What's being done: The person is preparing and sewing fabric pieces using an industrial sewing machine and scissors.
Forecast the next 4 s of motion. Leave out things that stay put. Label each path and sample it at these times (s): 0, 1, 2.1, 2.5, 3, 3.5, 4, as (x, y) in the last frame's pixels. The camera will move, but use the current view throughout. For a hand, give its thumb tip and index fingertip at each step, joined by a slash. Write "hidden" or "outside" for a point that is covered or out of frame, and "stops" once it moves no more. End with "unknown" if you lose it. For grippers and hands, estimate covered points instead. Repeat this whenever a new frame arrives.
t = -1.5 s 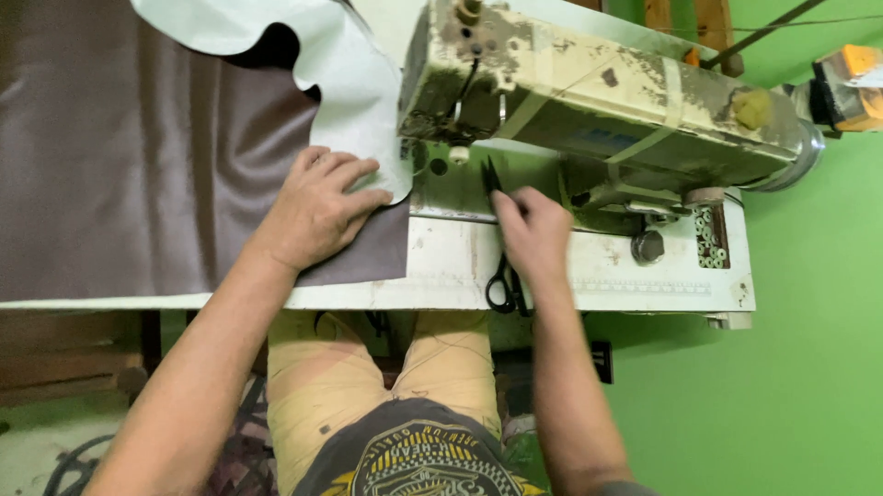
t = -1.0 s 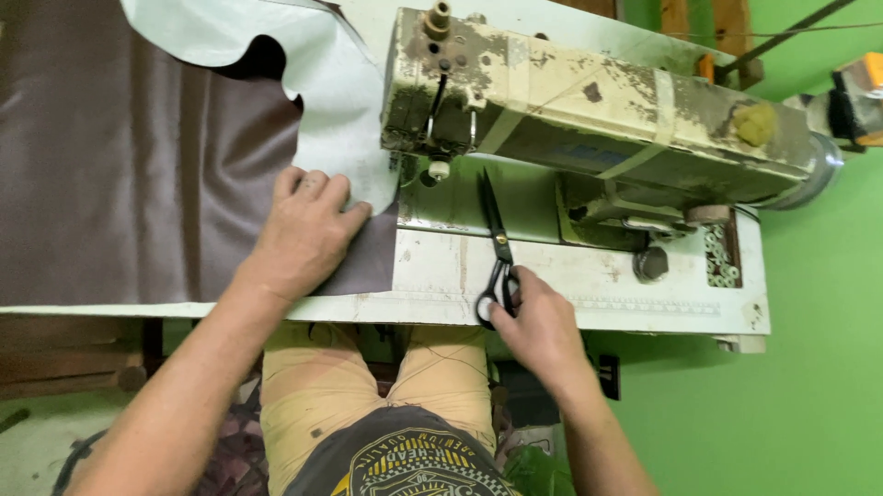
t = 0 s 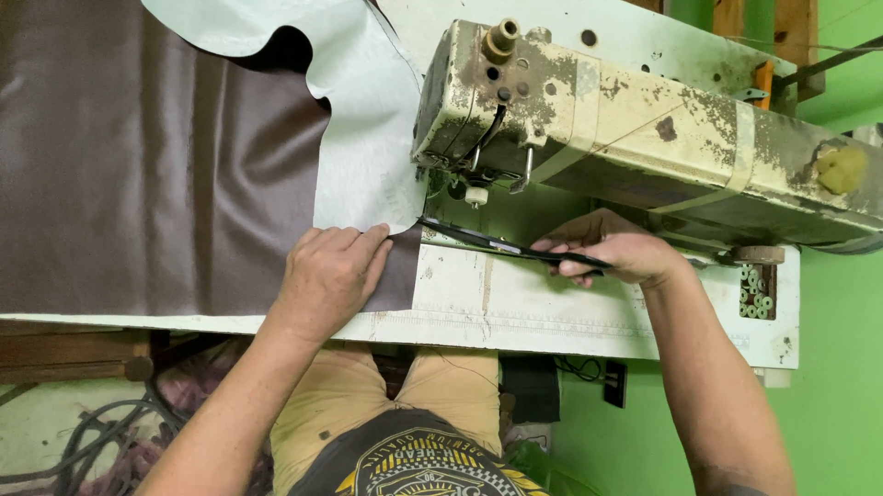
black tailor scissors: (513, 249) (494, 229) (475, 224) (452, 219) (440, 221) (423, 222) (439, 244)
small leather offcut strip: hidden hidden hidden hidden hidden (368, 236) (428, 301)
left hand: (384, 242)/(385, 235) (394, 251)/(389, 240) (401, 245)/(403, 238) (402, 251)/(403, 243) (405, 257)/(405, 248) (408, 259)/(405, 255) (430, 338)/(416, 339)
right hand: (559, 270)/(538, 255) (538, 250)/(513, 230) (525, 243)/(536, 246) (507, 232)/(523, 232) (498, 234)/(513, 233) (481, 239)/(487, 243) (480, 260)/(466, 246)

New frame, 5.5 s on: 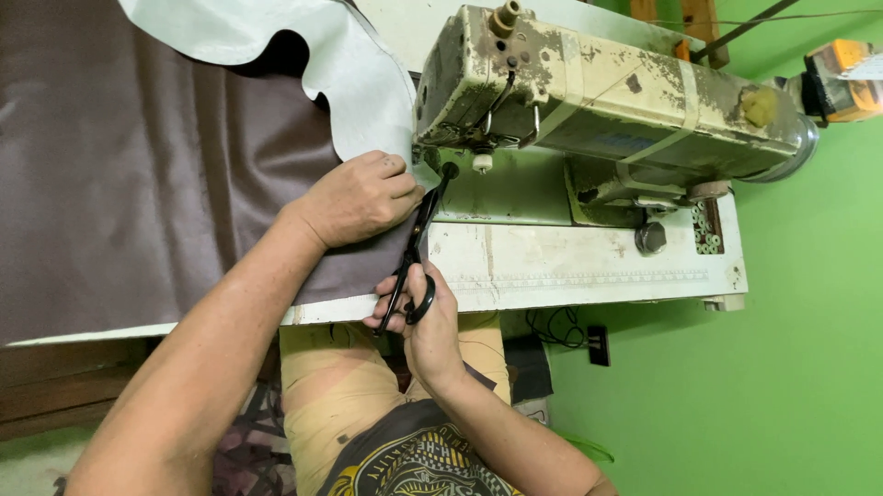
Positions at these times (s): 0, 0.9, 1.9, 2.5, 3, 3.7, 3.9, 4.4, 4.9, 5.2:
black tailor scissors: (414, 248) (416, 251) (426, 255) (428, 255) (434, 261) (438, 259) (442, 258) (696, 302) (734, 246) (725, 257)
large brown faux leather sheet: (159, 186) (164, 188) (163, 191) (164, 191) (168, 187) (171, 187) stops
left hand: (423, 195)/(401, 202) (419, 195)/(398, 203) (416, 196)/(406, 200) (416, 196)/(406, 198) (411, 193)/(400, 196) (409, 195)/(401, 200) (410, 196)/(398, 201) (381, 194)/(414, 174) (400, 192)/(417, 183) (406, 195)/(418, 186)
right hand: (417, 267)/(400, 261) (405, 271)/(403, 263) (419, 275)/(416, 265) (419, 279)/(420, 266) (425, 292)/(429, 272) (435, 288)/(435, 269) (435, 293)/(439, 268) (659, 313)/(674, 301) (709, 259)/(723, 256) (788, 200)/(781, 208)

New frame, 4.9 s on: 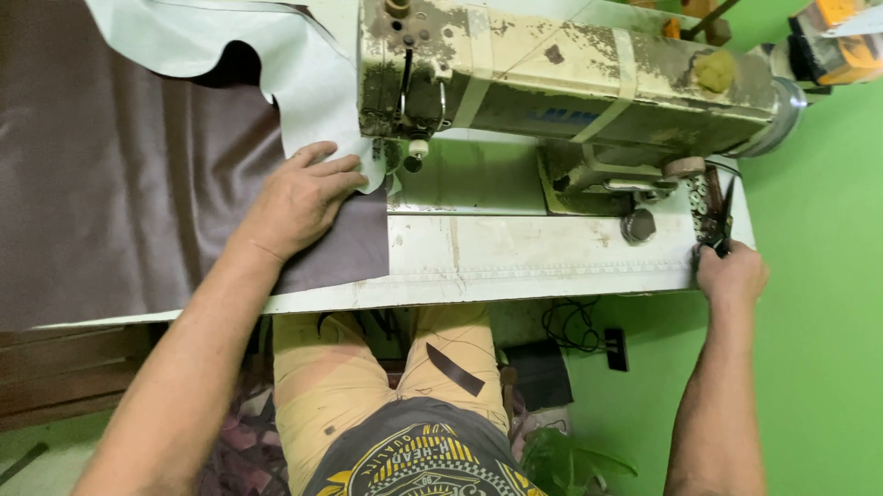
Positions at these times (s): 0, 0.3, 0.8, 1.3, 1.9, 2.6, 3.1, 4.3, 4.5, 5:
black tailor scissors: (724, 231) (704, 241) stops
large brown faux leather sheet: (131, 186) (132, 188) (137, 176) (137, 170) (137, 171) (137, 167) (127, 168) (132, 174) stops
pale grey fabric panel: (309, 77) (310, 77) (308, 69) (309, 65) (309, 63) (308, 62) (303, 55) (292, 70) stops
left hand: (349, 187)/(365, 178) (354, 190)/(368, 181) (343, 180)/(362, 178) (345, 180)/(361, 176) (357, 171)/(367, 163) (358, 168)/(366, 157) (350, 162)/(357, 158) (351, 174)/(363, 170) stops
right hand: (704, 248)/(722, 245) (775, 176)/(772, 187) (793, 112)/(775, 136) (795, 107)/(791, 129) (802, 109)/(783, 123) (803, 95)/(790, 109) (676, 164)/(669, 153) (855, 101)/(814, 122) (798, 66)/(791, 95) (801, 103)/(779, 118)

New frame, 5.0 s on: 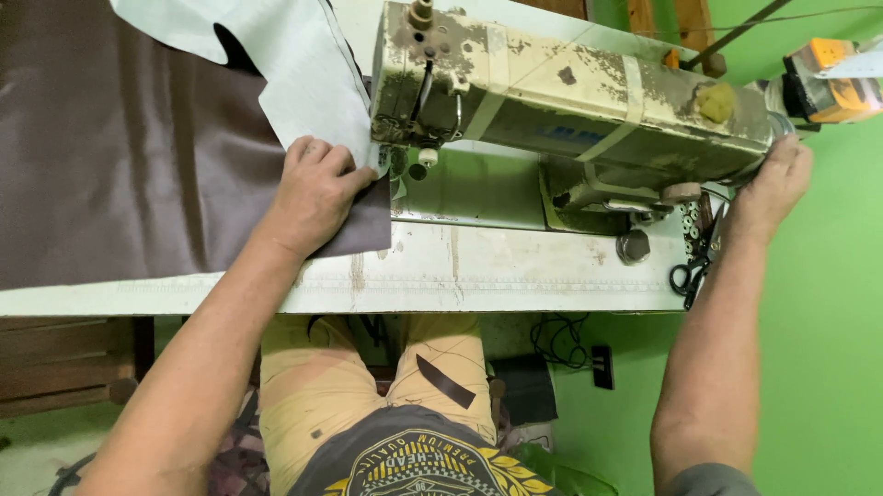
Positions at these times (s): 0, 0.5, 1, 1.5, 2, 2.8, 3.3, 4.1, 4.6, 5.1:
large brown faux leather sheet: (138, 160) (137, 159) (133, 157) (120, 161) (108, 168) (108, 175) (103, 168) (104, 170) (112, 160) (108, 157)
pale grey fabric panel: (306, 66) (305, 70) (303, 72) (295, 62) (272, 82) (263, 113) (257, 107) (255, 111) (254, 106) (244, 101)
left hand: (357, 173)/(368, 170) (357, 168)/(366, 168) (359, 170)/(369, 166) (355, 175)/(357, 168) (352, 194)/(357, 193) (362, 204)/(377, 199) (357, 215)/(378, 197) (370, 208)/(379, 182) (350, 190)/(382, 171) (339, 194)/(382, 169)
right hand: (791, 138)/(770, 150) (790, 136)/(774, 147) (788, 131)/(776, 141) (686, 206)/(694, 189) (340, 311)/(348, 242) (324, 315)/(337, 251) (794, 155)/(752, 161) (788, 133)/(775, 148) (786, 135)/(774, 158) (788, 132)/(771, 150)

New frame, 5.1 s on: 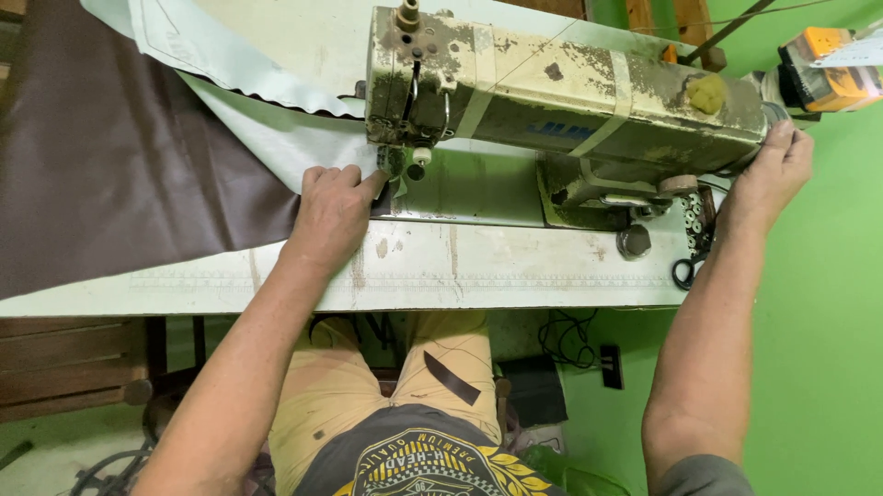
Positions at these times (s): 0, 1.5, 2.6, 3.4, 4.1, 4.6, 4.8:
large brown faux leather sheet: (124, 163) (110, 185) stops
pale grey fabric panel: (251, 107) (248, 144) stops
dark sewing thread: hidden (393, 136) (393, 122) (401, 244) (479, 300) (494, 300) (478, 290)
left hand: (343, 195)/(384, 170) (392, 136)/(380, 135) (389, 116)/(391, 129) (403, 256)/(412, 262) (467, 293)/(460, 293) (483, 300)/(485, 304) (457, 286)/(463, 289)
right hand: (788, 123)/(772, 142) (767, 202)/(786, 188) (586, 266)/(589, 245) (408, 231)/(398, 221) (488, 311)/(482, 309) (507, 306)/(499, 306) (506, 306)/(498, 304)

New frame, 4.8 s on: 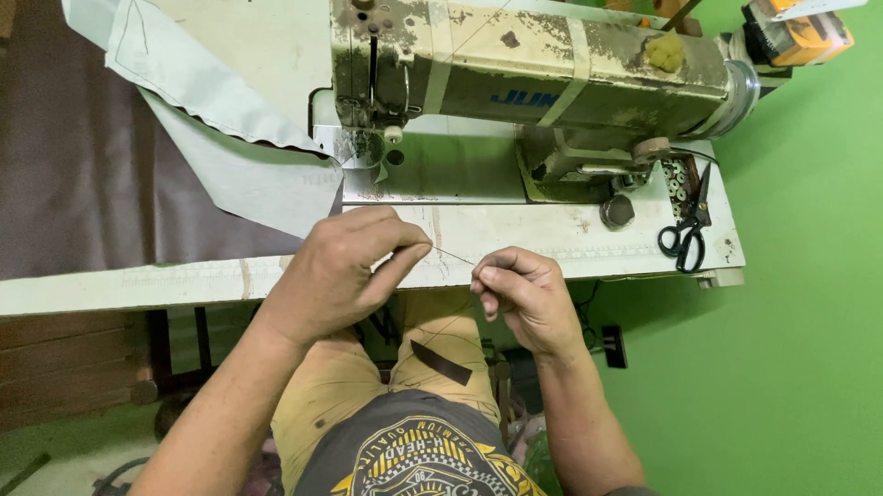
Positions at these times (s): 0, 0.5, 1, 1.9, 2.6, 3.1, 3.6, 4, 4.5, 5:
black tailor scissors: (690, 225) (690, 218) (699, 220) (433, 289) (712, 239) (694, 225) stops
dark sewing thread: (453, 255) (418, 243) (406, 213) (405, 194) (430, 200) (450, 208) (449, 220) (445, 217) (444, 198) (435, 199)
left hand: (426, 247)/(433, 249) (401, 236)/(409, 243) (389, 208)/(388, 217) (398, 198)/(397, 199) (419, 201)/(424, 207) (438, 202)/(442, 207) (438, 214)/(428, 218) (437, 213)/(424, 218) (446, 221)/(441, 190) (432, 206)/(436, 196)
right hand: (484, 272)/(477, 272) (661, 239)/(678, 235) (700, 237)/(697, 239) (470, 338)/(429, 338) (682, 265)/(690, 268) (673, 240)/(681, 243) (464, 208)/(458, 208) (456, 215)/(448, 215) (449, 199)/(448, 199) (440, 195)/(440, 197)

